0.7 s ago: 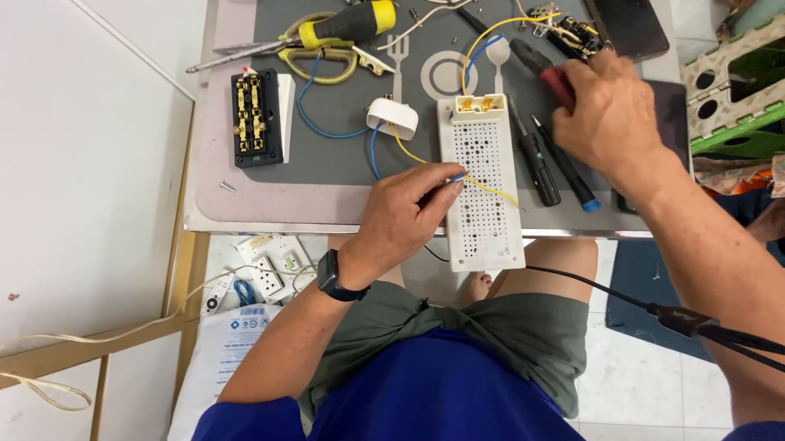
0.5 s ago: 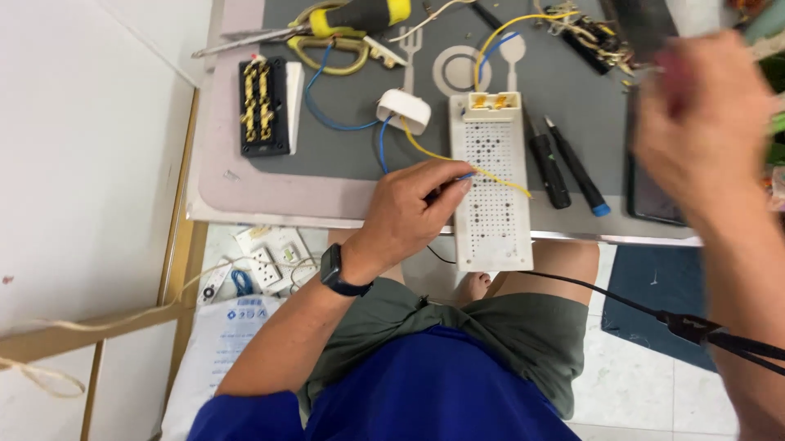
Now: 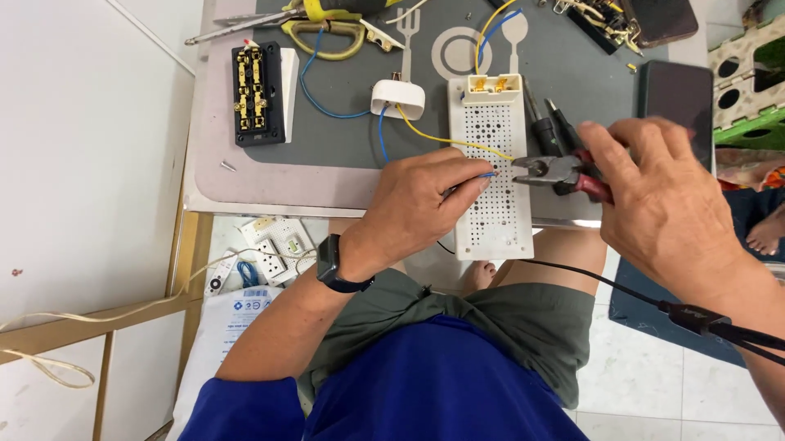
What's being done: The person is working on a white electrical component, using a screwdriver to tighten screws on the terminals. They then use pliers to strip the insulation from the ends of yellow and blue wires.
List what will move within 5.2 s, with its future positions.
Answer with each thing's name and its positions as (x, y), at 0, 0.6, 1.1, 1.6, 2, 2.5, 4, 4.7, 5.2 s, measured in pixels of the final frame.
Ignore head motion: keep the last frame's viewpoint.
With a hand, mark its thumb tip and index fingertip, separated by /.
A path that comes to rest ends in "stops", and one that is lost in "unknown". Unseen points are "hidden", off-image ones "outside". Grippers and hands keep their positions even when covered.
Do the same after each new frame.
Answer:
red-handled pliers: (574, 174) (565, 177) (566, 178) (562, 185) (617, 168) (560, 165) (564, 175) (586, 172) (563, 173)
blue wire: (384, 157) (388, 155) (388, 152) (388, 144) (368, 128) (384, 134) stops
left hand: (483, 177)/(492, 168) (487, 181)/(493, 174) (486, 181)/(494, 173) (486, 182)/(492, 180) (458, 170)/(469, 161) (476, 174)/(486, 169) (485, 178)/(494, 164) stops
right hand: (617, 185)/(586, 130) (605, 159)/(585, 125) (592, 158)/(589, 121) (588, 186)/(577, 152) (613, 197)/(611, 195) (621, 149)/(589, 106) (576, 170)/(583, 119) (597, 182)/(594, 135) (603, 154)/(598, 114)

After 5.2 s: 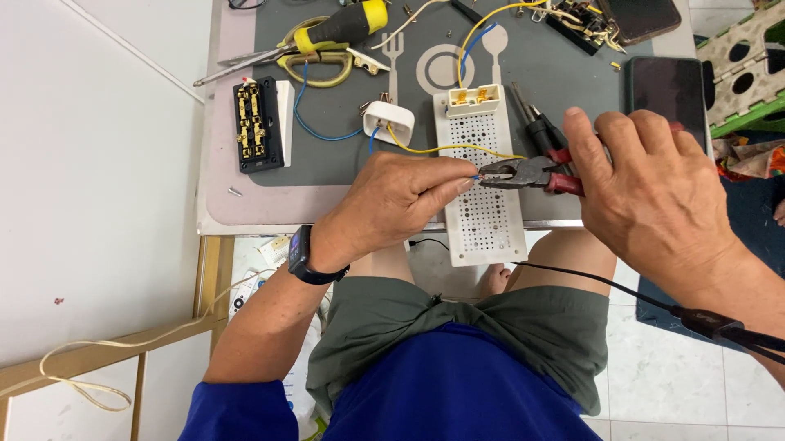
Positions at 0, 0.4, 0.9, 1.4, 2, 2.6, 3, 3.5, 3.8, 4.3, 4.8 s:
red-handled pliers: (547, 173) (547, 175) (547, 186) (560, 172) (544, 176) (553, 169) (544, 174) (622, 131) (580, 76) (556, 77) (573, 79)
white plug adapter: (389, 123) (389, 123) (389, 123) (389, 123) (389, 123) (389, 123) (389, 123) (389, 123) (389, 123) (404, 145) (421, 102)
blue wire: (372, 148) (373, 145) (372, 141) (368, 147) (370, 146) (361, 151) (366, 149) (367, 155) (426, 192) (466, 160) (410, 197)
yellow wire: (451, 147) (451, 147) (451, 147) (451, 147) (451, 147) (451, 147) (451, 147) (451, 147) (451, 147) (481, 153) (456, 165)
left hand: (466, 185)/(473, 168) (465, 184)/(477, 174) (461, 186)/(472, 176) (456, 182)/(469, 171) (463, 184)/(472, 175) (457, 176)/(459, 175) (460, 181)/(470, 168) (455, 187)/(458, 186) (415, 142)/(414, 126) (403, 116)/(398, 132) (396, 102)/(388, 58)
right hand: (584, 151)/(574, 114) (597, 142)/(581, 113) (580, 179)/(563, 150) (593, 165)/(573, 124) (576, 148)/(569, 124) (578, 167)/(565, 120) (575, 157)/(565, 122) (611, 163)/(621, 164) (572, 90)/(607, 81) (558, 99)/(582, 70) (479, 201)/(477, 167)

